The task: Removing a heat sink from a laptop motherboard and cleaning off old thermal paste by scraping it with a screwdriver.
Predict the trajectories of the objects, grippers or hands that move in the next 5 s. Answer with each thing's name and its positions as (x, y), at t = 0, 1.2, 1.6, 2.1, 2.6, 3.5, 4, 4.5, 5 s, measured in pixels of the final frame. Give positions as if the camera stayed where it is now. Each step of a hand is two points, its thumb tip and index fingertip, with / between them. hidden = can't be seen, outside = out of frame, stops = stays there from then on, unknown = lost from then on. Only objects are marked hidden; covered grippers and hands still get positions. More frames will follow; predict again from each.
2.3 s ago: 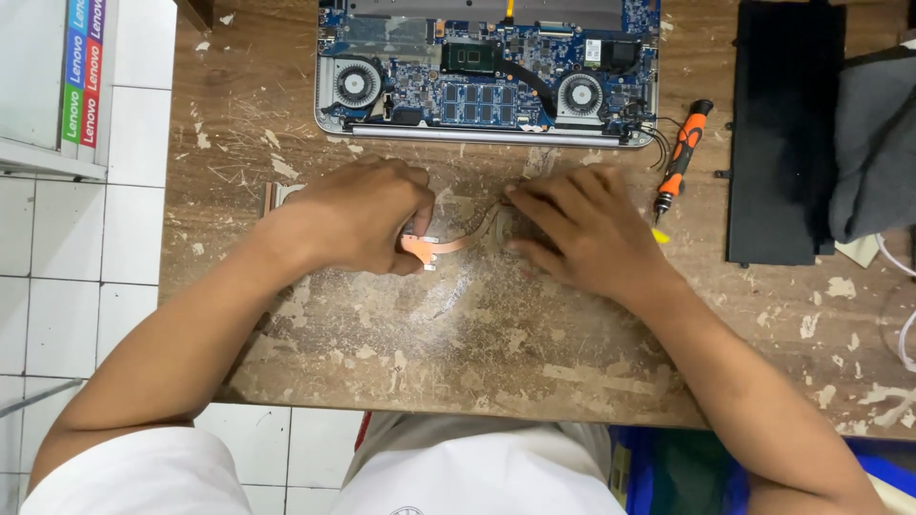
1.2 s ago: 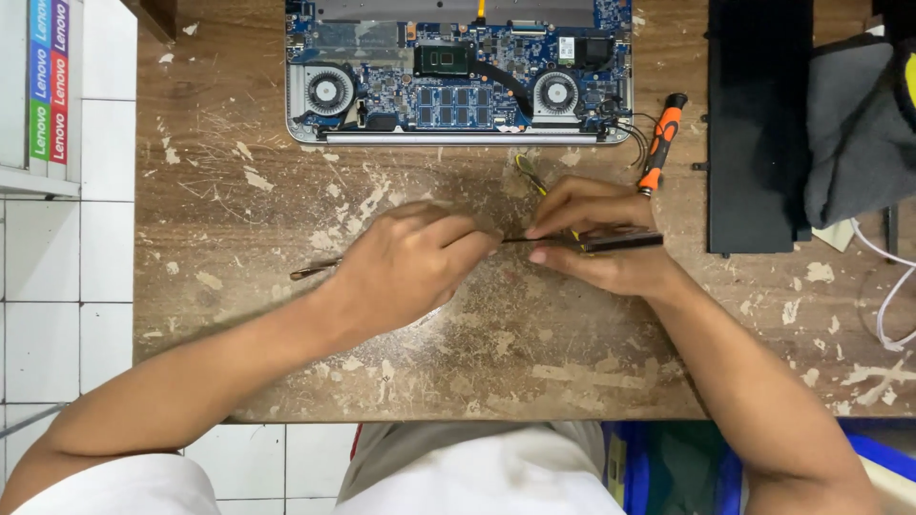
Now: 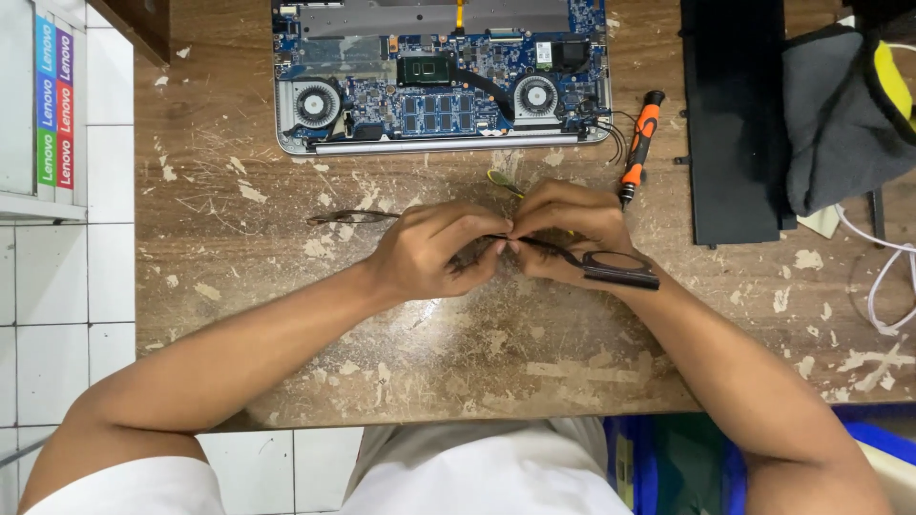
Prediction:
copper laptop heat sink: (491, 237) (506, 229) (508, 228) (507, 230) (511, 222) (511, 222) (522, 221) (525, 222) (511, 225)
left hand: (498, 241)/(507, 230) (514, 236)/(509, 237) (519, 232)/(512, 232) (519, 233)/(513, 233) (511, 224)/(514, 219) (511, 224)/(490, 229) (525, 209)/(516, 204) (528, 213)/(524, 192) (522, 244)/(533, 219)
right hand: (507, 241)/(508, 241) (518, 229)/(518, 233) (521, 228)/(521, 232) (518, 232)/(519, 234) (521, 226)/(521, 222) (518, 220)/(517, 225) (539, 207)/(532, 198) (562, 219)/(568, 221) (548, 219)/(546, 230)

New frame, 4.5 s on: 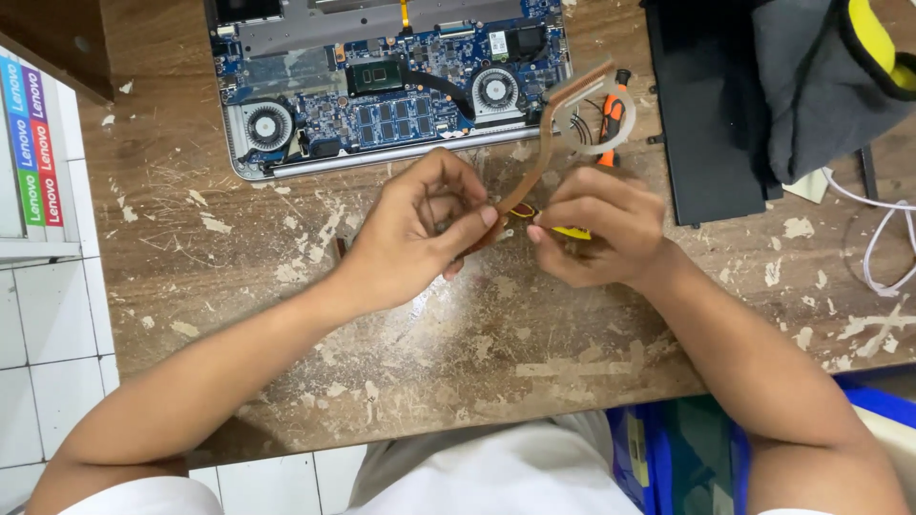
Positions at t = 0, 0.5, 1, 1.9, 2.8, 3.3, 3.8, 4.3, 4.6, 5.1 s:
copper laptop heat sink: (490, 229) (473, 235) (478, 232) (474, 237) (495, 220) (500, 213) (501, 216) stops
left hand: (490, 219)/(485, 198) (488, 252)/(497, 225) (483, 237)/(491, 227) (477, 250)/(492, 247) (465, 246)/(481, 223) (474, 229)/(468, 218) (485, 232)/(483, 229) stops
right hand: (528, 221)/(535, 222) (507, 227)/(508, 238) (498, 220)/(506, 232) (491, 233)/(503, 237) (525, 214)/(536, 225) (518, 216)/(530, 205) (506, 217)/(521, 220) (495, 228)/(500, 234) (495, 234)/(502, 234) (495, 226)/(500, 228)

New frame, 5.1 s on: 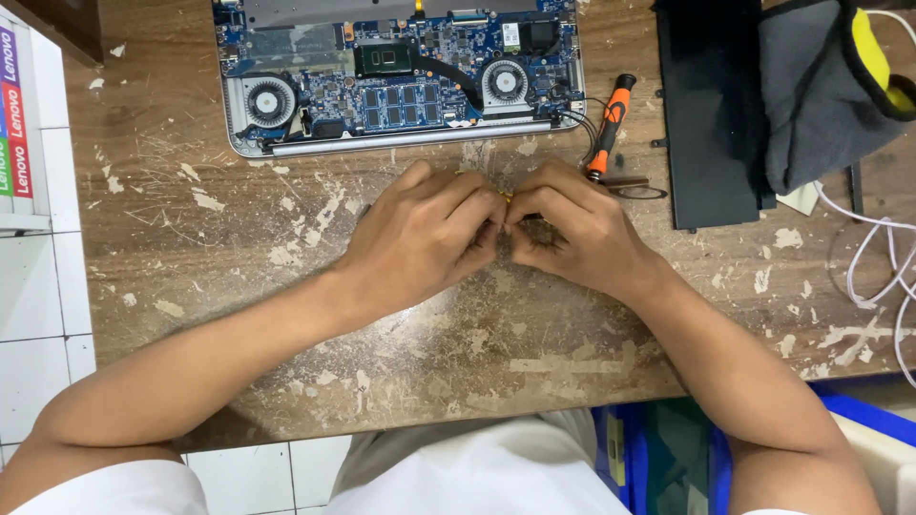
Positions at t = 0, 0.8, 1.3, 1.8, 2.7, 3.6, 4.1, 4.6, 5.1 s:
copper laptop heat sink: (507, 213) (502, 214) (504, 213) (493, 201) stops
left hand: (488, 223)/(489, 220) (486, 223)/(489, 219) (481, 235)/(501, 207) (453, 210)/(468, 202) (469, 219)/(475, 210) (473, 213)/(472, 212) stops
right hand: (500, 217)/(506, 220) (494, 218)/(508, 218) (500, 226)/(520, 235) (499, 210)/(497, 188) (499, 207)/(499, 209) (488, 206)/(492, 207) (492, 206)/(495, 209) stops

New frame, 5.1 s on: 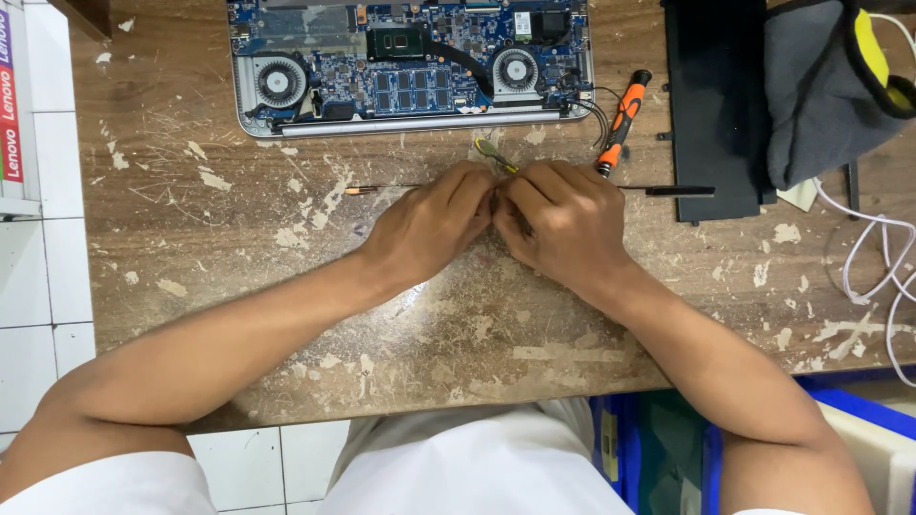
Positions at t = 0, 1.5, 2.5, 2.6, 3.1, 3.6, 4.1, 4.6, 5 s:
copper laptop heat sink: (501, 189) (505, 176) (509, 179) (509, 181) (510, 185) (510, 178) (508, 171) stops
left hand: (488, 201)/(488, 194) (490, 184)/(503, 171) (492, 186)/(499, 178) (493, 186)/(499, 180) (491, 192)/(499, 185) (493, 185)/(500, 176) (498, 183)/(503, 170) (497, 175)/(501, 166) (486, 164)/(493, 158)
right hand: (506, 193)/(510, 196) (515, 177)/(511, 171) (511, 185)/(514, 184) (512, 186)/(513, 186) (514, 192)/(515, 191) (518, 184)/(516, 189) (517, 178)/(512, 172) (520, 179)/(510, 181) (578, 133)/(604, 119)

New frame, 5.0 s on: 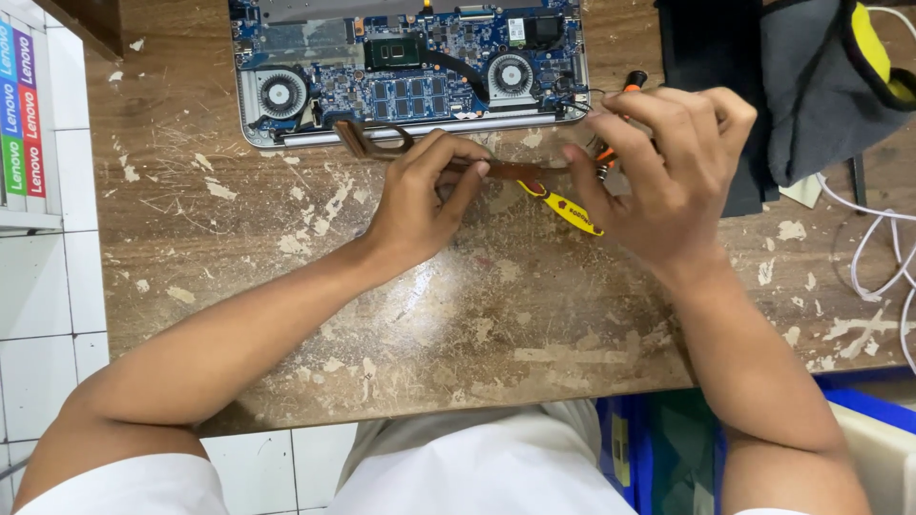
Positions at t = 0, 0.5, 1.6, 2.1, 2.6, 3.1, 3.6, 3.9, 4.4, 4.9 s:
copper laptop heat sink: (501, 170) (502, 158) (524, 185) (524, 186) (522, 185) (522, 184) (520, 182) (518, 182) (517, 176) (502, 182)
left hand: (483, 170)/(489, 163) (471, 154)/(475, 149) (496, 188)/(501, 182) (492, 187)/(497, 181) (493, 186)/(491, 178) (493, 184)/(490, 179) (488, 183)/(490, 176) (482, 183)/(484, 178) (482, 179)/(484, 174) (463, 182)/(463, 183)
right hand: (568, 136)/(593, 122) (634, 171)/(716, 44) (555, 186)/(558, 193) (550, 180)/(549, 190) (552, 186)/(547, 196) (551, 185)/(544, 193) (549, 182)/(544, 188) (545, 184)/(542, 189) (545, 176)/(551, 176) (528, 187)/(537, 191)

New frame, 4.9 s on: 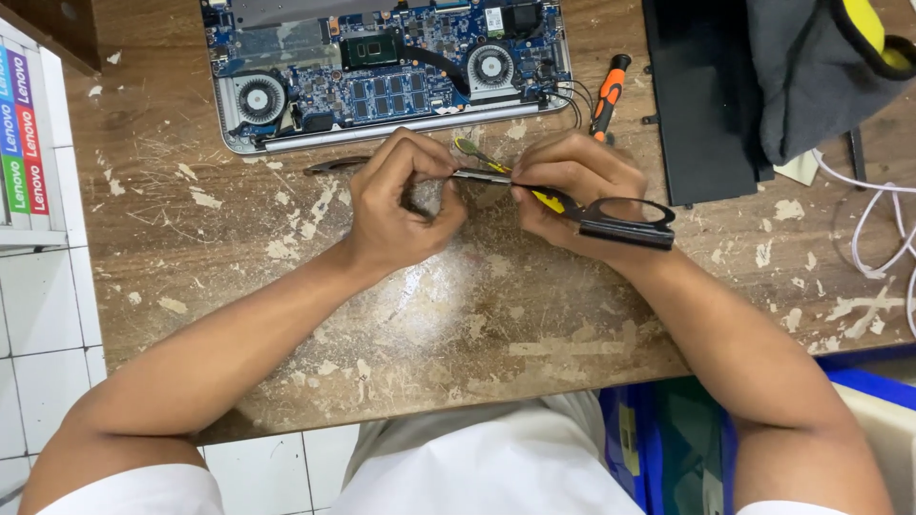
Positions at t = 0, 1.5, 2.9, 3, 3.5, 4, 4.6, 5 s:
left hand: (445, 178)/(444, 179) (441, 181)/(439, 185) (456, 182)/(455, 170) (457, 183)/(454, 168) (451, 188)/(454, 171) (446, 189)/(458, 170) (447, 185)/(462, 164) (445, 182)/(460, 156)

